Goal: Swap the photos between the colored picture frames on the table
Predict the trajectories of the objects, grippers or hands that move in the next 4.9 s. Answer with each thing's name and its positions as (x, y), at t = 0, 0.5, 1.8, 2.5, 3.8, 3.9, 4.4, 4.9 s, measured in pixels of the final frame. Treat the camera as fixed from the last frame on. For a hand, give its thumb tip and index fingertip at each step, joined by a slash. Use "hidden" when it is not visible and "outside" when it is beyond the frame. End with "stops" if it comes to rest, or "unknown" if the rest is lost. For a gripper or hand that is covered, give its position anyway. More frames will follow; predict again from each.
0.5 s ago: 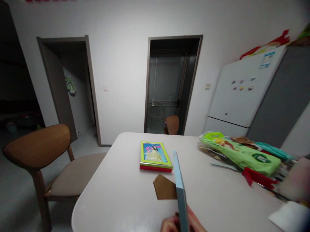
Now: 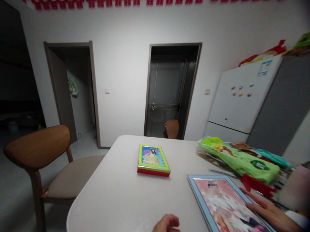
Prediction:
lime green picture frame: (153, 158) (153, 158) (159, 216) (155, 213) (154, 209) (154, 209) (154, 211) (153, 220)
brown backing board: hidden hidden (159, 215) (154, 213) (152, 212) (152, 212) (153, 211) (150, 206)

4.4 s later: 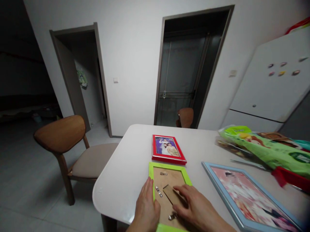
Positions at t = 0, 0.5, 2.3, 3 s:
lime green picture frame: (172, 195) (173, 204) (179, 192) (176, 187)
brown backing board: (171, 195) (169, 191) (124, 190) (124, 190)
left hand: (152, 204)/(150, 181) (157, 187)/(157, 182) (134, 208)/(134, 194) (152, 207)/(156, 190)
right hand: (174, 199)/(171, 186) (178, 200)/(171, 186) (198, 192)/(198, 181) (159, 182)/(163, 165)

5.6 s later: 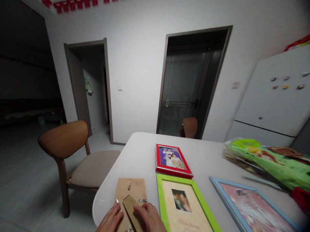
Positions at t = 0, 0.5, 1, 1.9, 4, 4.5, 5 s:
lime green picture frame: (184, 205) (184, 205) (188, 205) (188, 210) hidden (283, 218) (268, 218)
brown backing board: (131, 205) (156, 206) (184, 208) (184, 212) hidden hidden hidden
photo of woman on blue background: (184, 206) hidden hidden hidden hidden (276, 215) (266, 218)

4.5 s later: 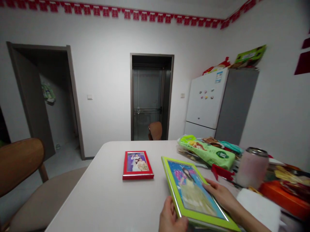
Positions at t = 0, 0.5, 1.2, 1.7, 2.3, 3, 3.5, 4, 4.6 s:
lime green picture frame: (194, 192) (196, 195) (182, 196) stops
red picture frame: (138, 164) (138, 164) (139, 180) (146, 195) (143, 224) (142, 222) (142, 221) (141, 221) (139, 220)
photo of woman on blue background: (194, 191) (196, 195) (184, 196) stops
brown backing board: hidden hidden hidden (127, 196) (135, 223) (132, 221) stops
purple wedding photo: (138, 163) (138, 163) (140, 179) hidden hidden hidden hidden hidden hidden
left hand: (188, 223)/(180, 195) (165, 221)/(160, 200) (122, 197)/(124, 191) (136, 223)/(137, 208) outside/(146, 223) (122, 229)/(123, 206) (122, 230)/(123, 206) stops
right hand: (202, 184)/(197, 179) (193, 181)/(191, 175) (135, 200)/(132, 196) (156, 189)/(155, 178) (161, 222)/(159, 206) (144, 212)/(141, 207) (136, 201)/(135, 197) outside/(135, 230) outside/(139, 218)

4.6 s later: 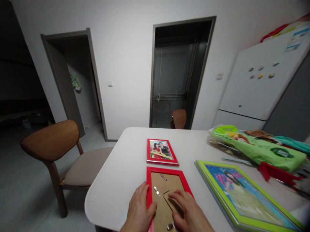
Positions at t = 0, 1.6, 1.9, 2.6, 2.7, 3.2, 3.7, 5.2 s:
red picture frame: (169, 200) (174, 194) (173, 194) (171, 197) (171, 197) (175, 198) stops
brown backing board: (168, 200) (118, 194) (118, 194) (118, 194) (118, 194) (118, 194) (118, 194) (122, 197)
purple wedding photo: hidden hidden hidden (145, 197) (145, 198) (146, 197) (164, 188) (173, 201)
right hand: (178, 213)/(168, 198) (187, 185)/(189, 172) (185, 188)/(188, 174) (188, 191)/(187, 183) (181, 190)/(180, 181) (158, 190)/(160, 174) (176, 182)/(169, 178) (134, 227)/(127, 195)

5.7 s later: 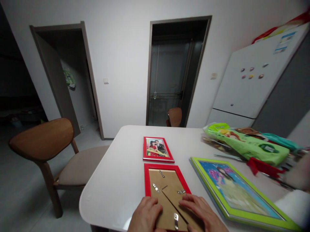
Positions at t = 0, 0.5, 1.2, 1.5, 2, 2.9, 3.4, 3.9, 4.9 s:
red picture frame: (168, 195) (169, 195) (169, 194) (169, 196) (168, 194) (166, 190) hidden hidden (230, 172)
brown backing board: (168, 197) (170, 194) (169, 194) (169, 195) (168, 193) (165, 191) hidden hidden hidden
left hand: outside/(164, 211) outside/(168, 210) (161, 217)/(166, 203) outside/(166, 204) outside/(165, 205) (160, 217)/(162, 212) unknown

